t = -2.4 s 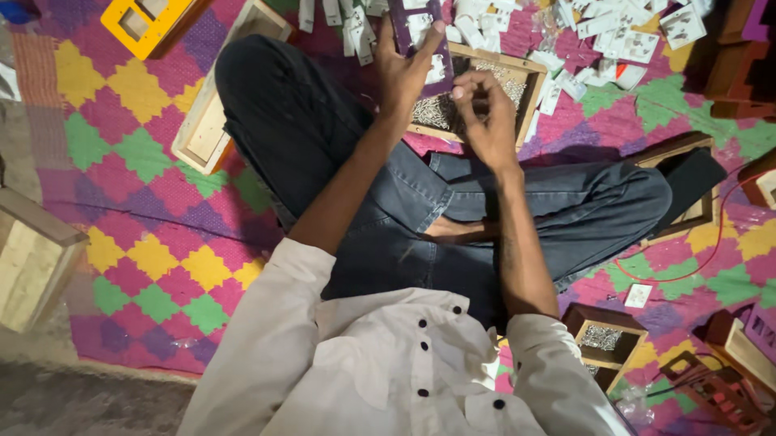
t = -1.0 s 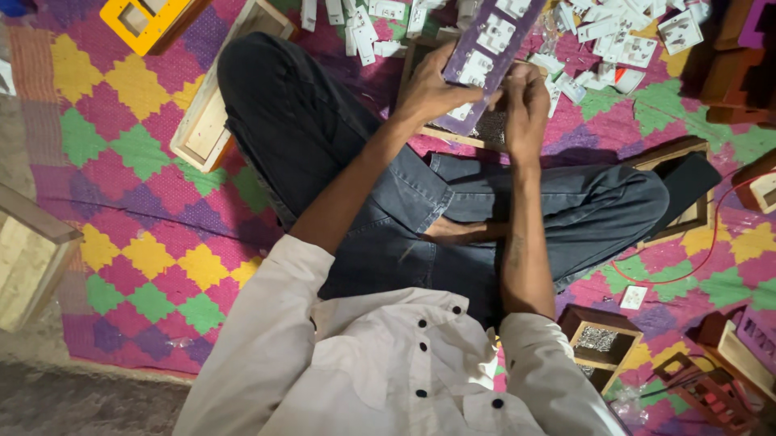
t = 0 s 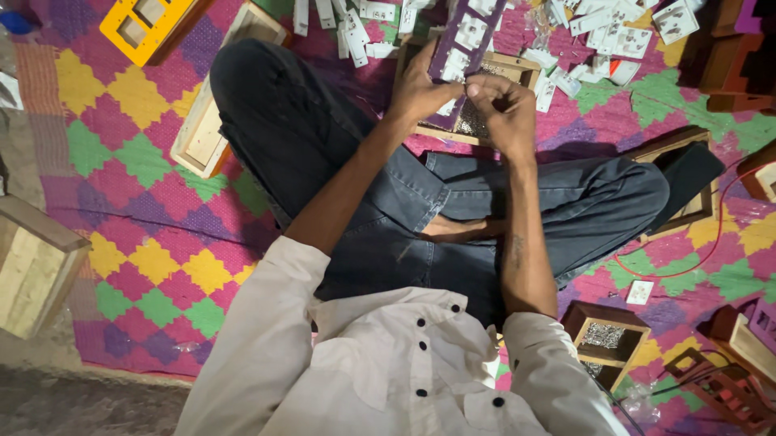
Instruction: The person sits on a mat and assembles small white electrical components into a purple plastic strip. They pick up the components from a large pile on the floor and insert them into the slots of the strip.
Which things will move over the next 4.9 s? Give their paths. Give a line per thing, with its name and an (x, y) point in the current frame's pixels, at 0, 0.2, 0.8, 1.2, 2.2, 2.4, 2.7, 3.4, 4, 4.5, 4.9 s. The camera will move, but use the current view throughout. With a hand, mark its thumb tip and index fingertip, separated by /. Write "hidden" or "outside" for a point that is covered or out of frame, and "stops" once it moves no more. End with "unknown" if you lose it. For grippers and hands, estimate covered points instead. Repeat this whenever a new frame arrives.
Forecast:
purple plastic strip with white sockets: (475, 22) (477, 24) (458, 18) (457, 13) (465, 21) (467, 19) (471, 21) outside outside (470, 2) (464, 2)
left hand: (466, 86)/(455, 38) (472, 86)/(459, 37) (443, 76)/(450, 52) (448, 70)/(438, 31) (462, 80)/(441, 27) (460, 79)/(456, 35) (463, 82)/(460, 34) (471, 91)/(472, 40) (474, 89)/(469, 35) (472, 67)/(461, 33) (472, 69)/(452, 24)
right hand: (472, 89)/(472, 81) (467, 88)/(467, 81) (457, 93)/(469, 85) (469, 86)/(474, 85) (478, 85)/(474, 73) (480, 82)/(469, 80) (483, 79)/(474, 67) (484, 83)/(469, 77) (505, 73)/(475, 76) (496, 96)/(496, 77) (494, 101)/(489, 99)

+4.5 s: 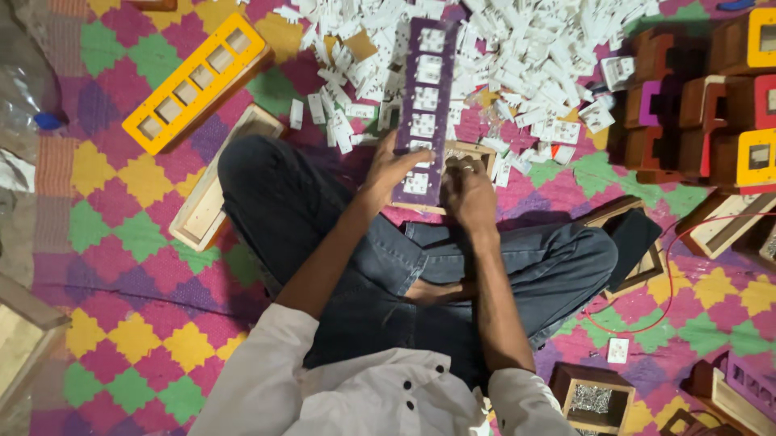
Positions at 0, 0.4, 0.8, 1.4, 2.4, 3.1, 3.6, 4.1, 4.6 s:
purple plastic strip with white sockets: (424, 113) (420, 113) (427, 117) (449, 126) (427, 95) (433, 133) (433, 133) (436, 127) (437, 128)
left hand: (430, 156)/(420, 133) (431, 158)/(413, 128) (437, 156)/(428, 132) (449, 165)/(449, 145) (441, 145)/(433, 118) (435, 163)/(438, 147) (440, 164)/(443, 143) (438, 160)/(441, 140) (438, 158)/(440, 133)
right hand: (452, 177)/(451, 163) (452, 181)/(447, 180) (468, 167)/(470, 163) (451, 168)/(450, 161) (448, 181)/(447, 171) (448, 157)/(444, 151) (446, 156)/(443, 148) (448, 153)/(444, 141) (463, 141)/(455, 140)

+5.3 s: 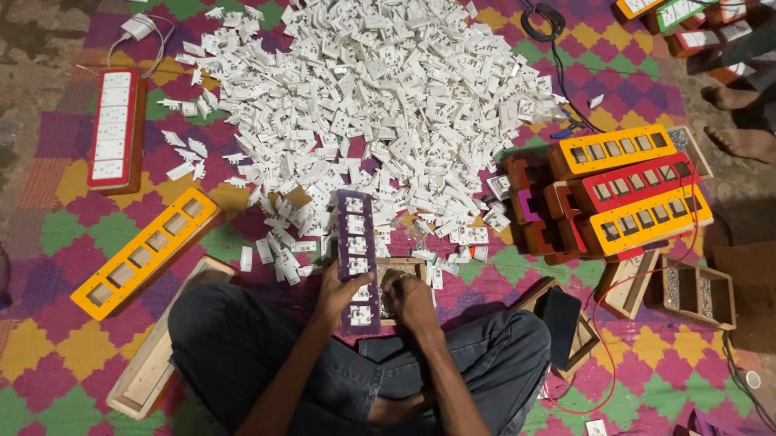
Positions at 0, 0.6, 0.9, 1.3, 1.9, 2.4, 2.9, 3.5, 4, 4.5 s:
purple plastic strip with white sockets: (358, 258) (372, 268) (368, 267) (364, 264) (365, 263) (360, 259) (358, 251) (366, 272) stops
right hand: (394, 286)/(389, 288) (384, 282)/(381, 279) (381, 281)/(380, 275) (377, 280)/(380, 273) (380, 277)/(381, 271) (375, 283)/(376, 272) (384, 276)/(382, 266) (381, 280)/(377, 275) (384, 277)/(379, 268) (385, 277)/(381, 267)

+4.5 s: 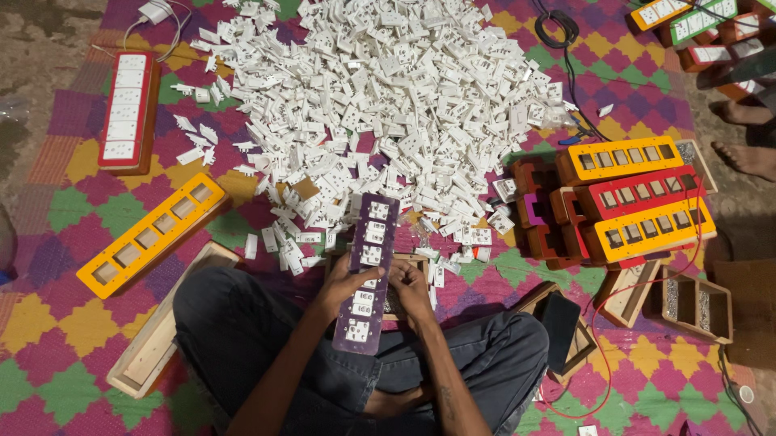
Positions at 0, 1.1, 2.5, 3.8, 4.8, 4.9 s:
purple plastic strip with white sockets: (369, 270) (366, 275) (366, 279) (357, 272) (374, 290) (374, 291)
left hand: (382, 273)/(376, 257) (380, 279)/(373, 258) (378, 282)/(374, 263) (368, 269)/(371, 261) (385, 295)/(386, 275) (385, 296)/(386, 275)
right hand: (387, 275)/(383, 264) (396, 278)/(394, 266) (382, 276)/(382, 271) (364, 297)/(365, 287) (401, 272)/(392, 270) (401, 273)/(392, 271)

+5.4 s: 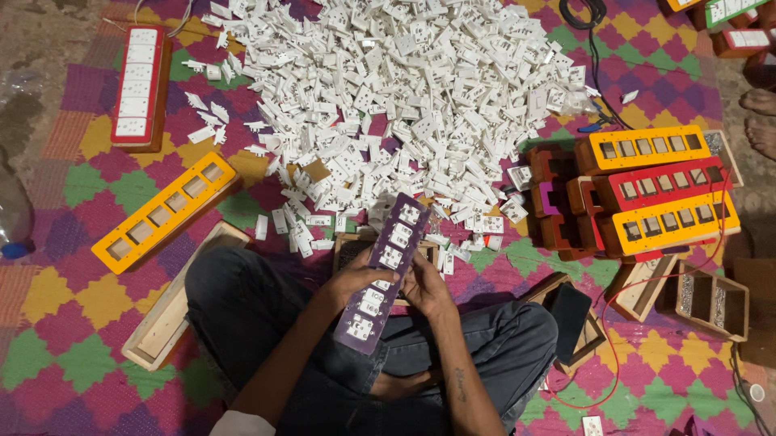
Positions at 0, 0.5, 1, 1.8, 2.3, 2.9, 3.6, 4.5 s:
purple plastic strip with white sockets: (384, 270) (377, 266) (373, 268) (374, 273) (373, 274) (373, 271) (363, 268) (376, 283)
left hand: (395, 278)/(395, 251) (390, 275)/(387, 239) (386, 273)/(374, 237) (385, 275)/(387, 252) (386, 274)/(390, 256) (382, 272)/(384, 249) (351, 226)/(383, 238) (376, 240)/(402, 260)
right hand: (415, 250)/(402, 255) (408, 261)/(412, 257) (403, 262)/(400, 260) (393, 255)/(395, 251) (392, 254)/(399, 253) (392, 258)/(395, 248) (373, 275)/(375, 267) (408, 254)/(401, 257)

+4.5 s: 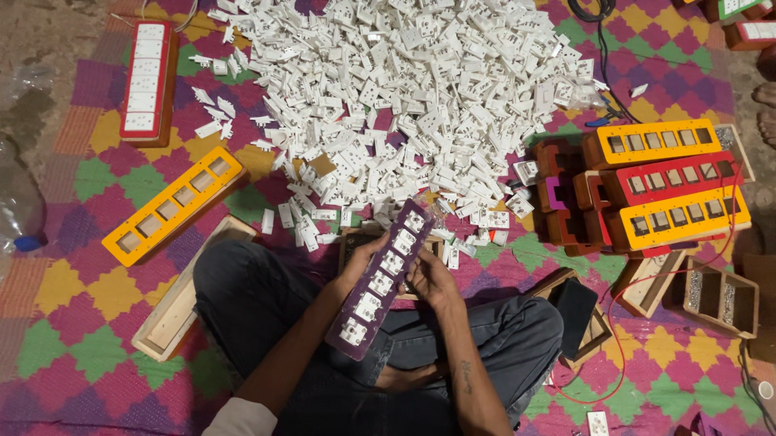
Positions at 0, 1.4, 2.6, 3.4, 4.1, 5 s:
purple plastic strip with white sockets: (386, 275) (373, 270) (381, 275) (378, 269) (374, 263) (381, 269)
left hand: (386, 233)/(412, 252) (380, 234)/(391, 249) (392, 246)/(399, 255) (377, 232)/(400, 243) (374, 227)/(394, 235) (379, 235)/(406, 250)
right hand: (417, 247)/(411, 250) (414, 261)/(408, 257) (412, 247)/(408, 246) (405, 246)/(409, 239) (394, 264)/(391, 258) (383, 273)/(380, 268)

